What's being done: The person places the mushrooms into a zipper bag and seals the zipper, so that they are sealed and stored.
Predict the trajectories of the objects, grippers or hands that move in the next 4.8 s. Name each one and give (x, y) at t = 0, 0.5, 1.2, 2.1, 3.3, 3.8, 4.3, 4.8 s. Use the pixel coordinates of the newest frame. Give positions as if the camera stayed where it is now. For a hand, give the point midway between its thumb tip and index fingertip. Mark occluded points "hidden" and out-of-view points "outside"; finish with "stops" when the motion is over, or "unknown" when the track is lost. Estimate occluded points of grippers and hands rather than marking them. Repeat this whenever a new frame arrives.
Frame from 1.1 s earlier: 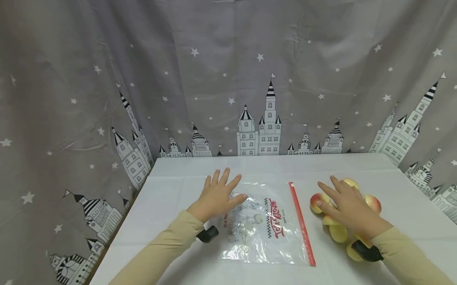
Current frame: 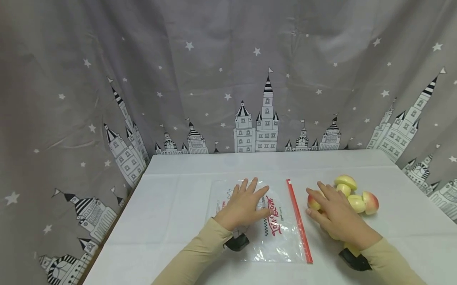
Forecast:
clear plastic bag with red zipper: (257, 219) (257, 219) (254, 218) (249, 212) (244, 211) stops
left hand: (261, 198) (268, 209) (273, 224) (259, 214) (270, 224) stops
right hand: (297, 200) (295, 206) (288, 212) (281, 219) (284, 222) (284, 221) (283, 223) (282, 224)

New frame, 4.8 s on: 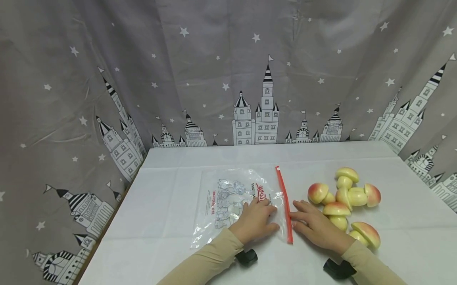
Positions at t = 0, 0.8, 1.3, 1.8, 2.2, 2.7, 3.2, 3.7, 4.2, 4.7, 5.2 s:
left hand: (268, 218) (269, 217) (265, 213) (271, 214) (271, 210) (269, 211) (268, 210) (264, 205) (265, 205) (264, 201) (267, 209)
right hand: (282, 219) (279, 214) (272, 215) (268, 220) (268, 215) (267, 219) (268, 219) (273, 218) (268, 217) stops

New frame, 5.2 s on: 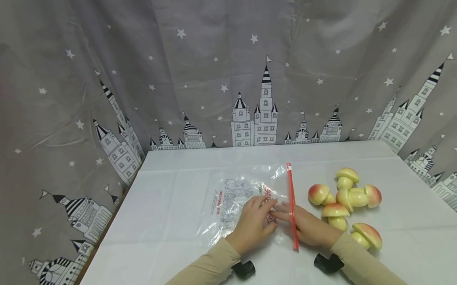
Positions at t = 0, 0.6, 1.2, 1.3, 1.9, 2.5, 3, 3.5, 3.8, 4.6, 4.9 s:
yellow toy mushroom with reddish cap: (321, 195) (321, 195) (321, 195) (321, 195) (321, 195) (318, 195) (318, 194) (318, 194) (317, 192) (301, 196) (296, 198)
right hand: (268, 219) (269, 216) (275, 215) (277, 213) (295, 189) (301, 189) (301, 192) (301, 192) (301, 189) (286, 193) (281, 195)

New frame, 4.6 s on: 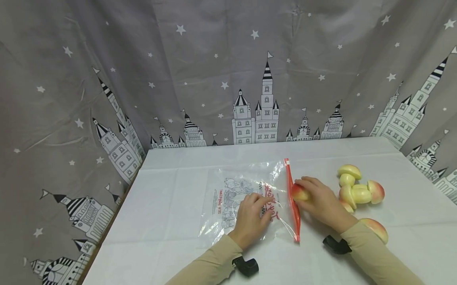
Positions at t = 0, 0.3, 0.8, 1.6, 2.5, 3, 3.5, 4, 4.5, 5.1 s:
yellow toy mushroom with reddish cap: (303, 194) (298, 196) (285, 194) (280, 193) (268, 189) (263, 188) stops
right hand: (288, 191) (283, 193) (272, 193) (275, 192) (264, 185) (262, 186) (260, 187) (263, 188) (285, 183) (314, 181)

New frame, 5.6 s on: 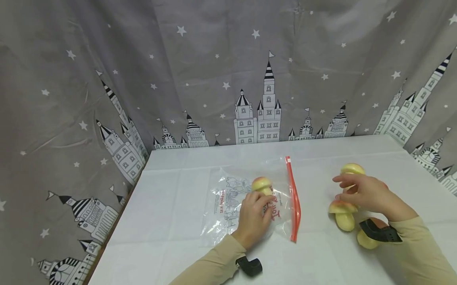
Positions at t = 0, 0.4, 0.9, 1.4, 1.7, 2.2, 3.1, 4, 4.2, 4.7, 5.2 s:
yellow toy mushroom with reddish cap: (343, 215) (343, 215) (340, 215) (339, 216) (338, 213) (326, 202) (289, 194) (276, 194) (276, 194) (274, 194) (265, 192)
right hand: (325, 189) (320, 199) (318, 205) (318, 207) (316, 203) (309, 190) (279, 180) (269, 182) (270, 182) (272, 187) (265, 189)

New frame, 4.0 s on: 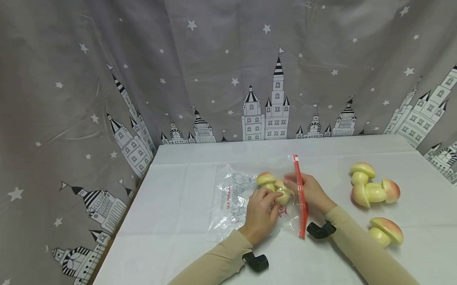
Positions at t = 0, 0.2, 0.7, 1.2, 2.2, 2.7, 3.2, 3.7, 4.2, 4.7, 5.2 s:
yellow toy mushroom with reddish cap: (283, 192) (284, 191) (282, 191) (272, 189) (268, 187) (264, 186) (259, 186) stops
right hand: (276, 179) (277, 179) (279, 184) (272, 186) (270, 186) (268, 186) (263, 186) (262, 187) (279, 186) (316, 169) (361, 157)

